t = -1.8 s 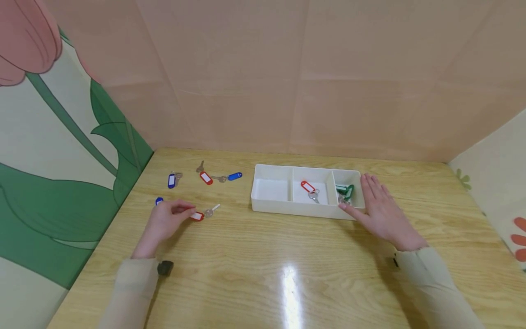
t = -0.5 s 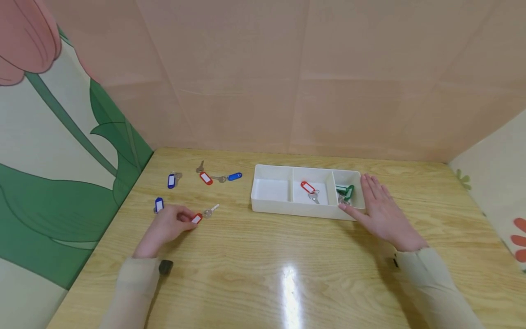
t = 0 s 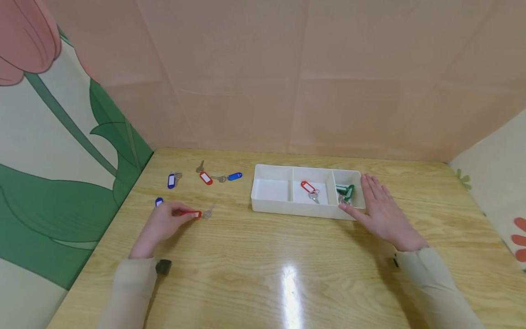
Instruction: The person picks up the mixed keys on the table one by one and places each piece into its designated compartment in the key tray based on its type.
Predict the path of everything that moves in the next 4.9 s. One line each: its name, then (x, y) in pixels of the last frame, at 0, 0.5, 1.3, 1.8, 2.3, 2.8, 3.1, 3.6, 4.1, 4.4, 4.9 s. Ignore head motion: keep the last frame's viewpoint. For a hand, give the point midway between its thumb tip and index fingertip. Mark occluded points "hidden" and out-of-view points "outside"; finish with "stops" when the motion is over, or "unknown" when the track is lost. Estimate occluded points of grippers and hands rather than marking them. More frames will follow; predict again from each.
key with red tag: (200, 214) (195, 203) (199, 196) (207, 194) (209, 194) (210, 194) (210, 192) (215, 189) (219, 186) (223, 184) (227, 182)
left hand: (204, 214) (200, 200) (203, 187) (213, 186) (214, 185) (215, 184) (216, 184) (219, 180) (223, 176) (228, 175) (233, 173)

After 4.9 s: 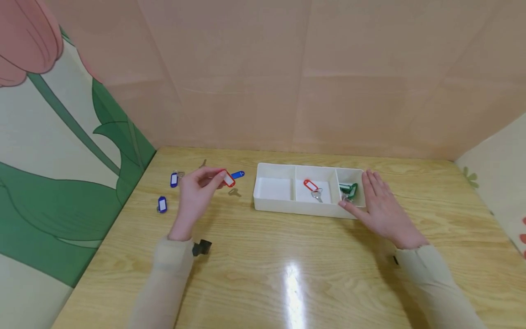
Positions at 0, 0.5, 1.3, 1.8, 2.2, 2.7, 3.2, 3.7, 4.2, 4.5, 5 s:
key with red tag: (229, 181) (236, 179) (253, 175) (264, 173) (273, 170) (282, 168) (289, 166) (303, 169) (310, 173) (313, 172) (316, 167)
left hand: (235, 172) (240, 170) (257, 165) (269, 164) (278, 161) (289, 158) (298, 157) (311, 160) (319, 163) (321, 162) (324, 156)

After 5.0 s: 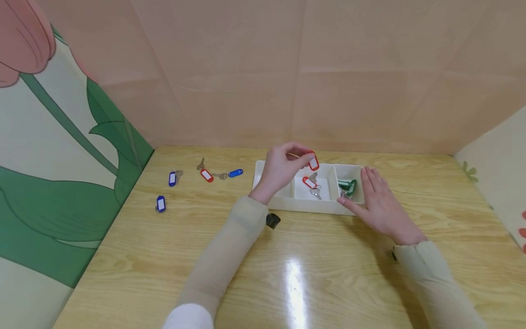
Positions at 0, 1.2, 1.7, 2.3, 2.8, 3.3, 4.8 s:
key with red tag: (314, 164) (301, 184) stops
left hand: (322, 154) (318, 159) (313, 156) (304, 156) (295, 155) (284, 156) (246, 159)

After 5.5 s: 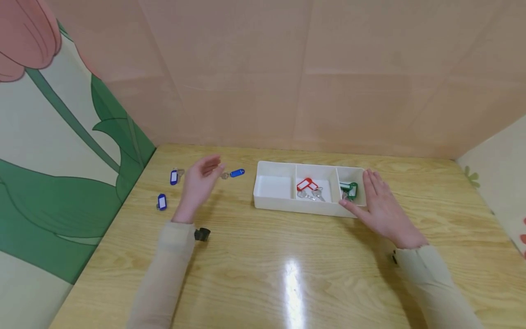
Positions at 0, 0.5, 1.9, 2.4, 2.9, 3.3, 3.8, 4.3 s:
left hand: (232, 160) (224, 161) (215, 163) (217, 172) (220, 176) stops

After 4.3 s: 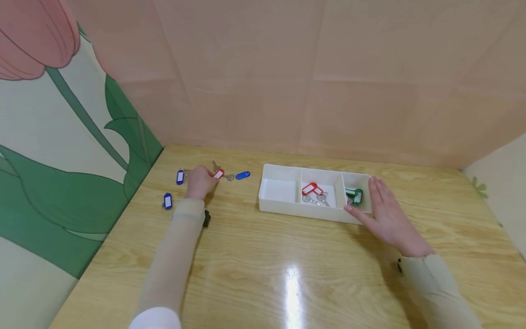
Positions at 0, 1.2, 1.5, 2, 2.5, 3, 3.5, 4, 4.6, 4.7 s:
key with red tag: (219, 173) (222, 171) (224, 167) (228, 162) (233, 160) (240, 160) (244, 160) (248, 160) (256, 161) (258, 162)
left hand: (226, 179) (230, 166) (231, 159) (233, 154) (238, 151) (246, 150) (251, 150) (256, 150) (265, 152) (266, 152)

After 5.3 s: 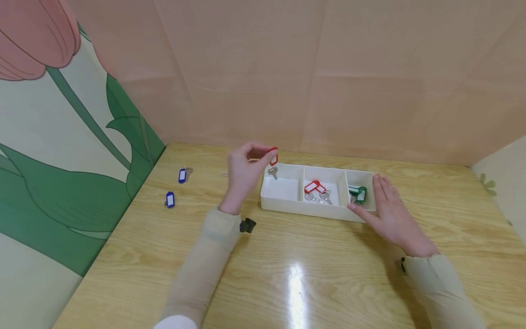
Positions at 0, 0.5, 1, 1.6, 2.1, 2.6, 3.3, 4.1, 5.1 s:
key with red tag: (274, 160) (290, 160) (299, 163) (311, 167) (318, 170) (326, 179) (322, 188) stops
left hand: (284, 151) (302, 150) (312, 152) (323, 156) (330, 160) (339, 169) (339, 161) (325, 151) (297, 145)

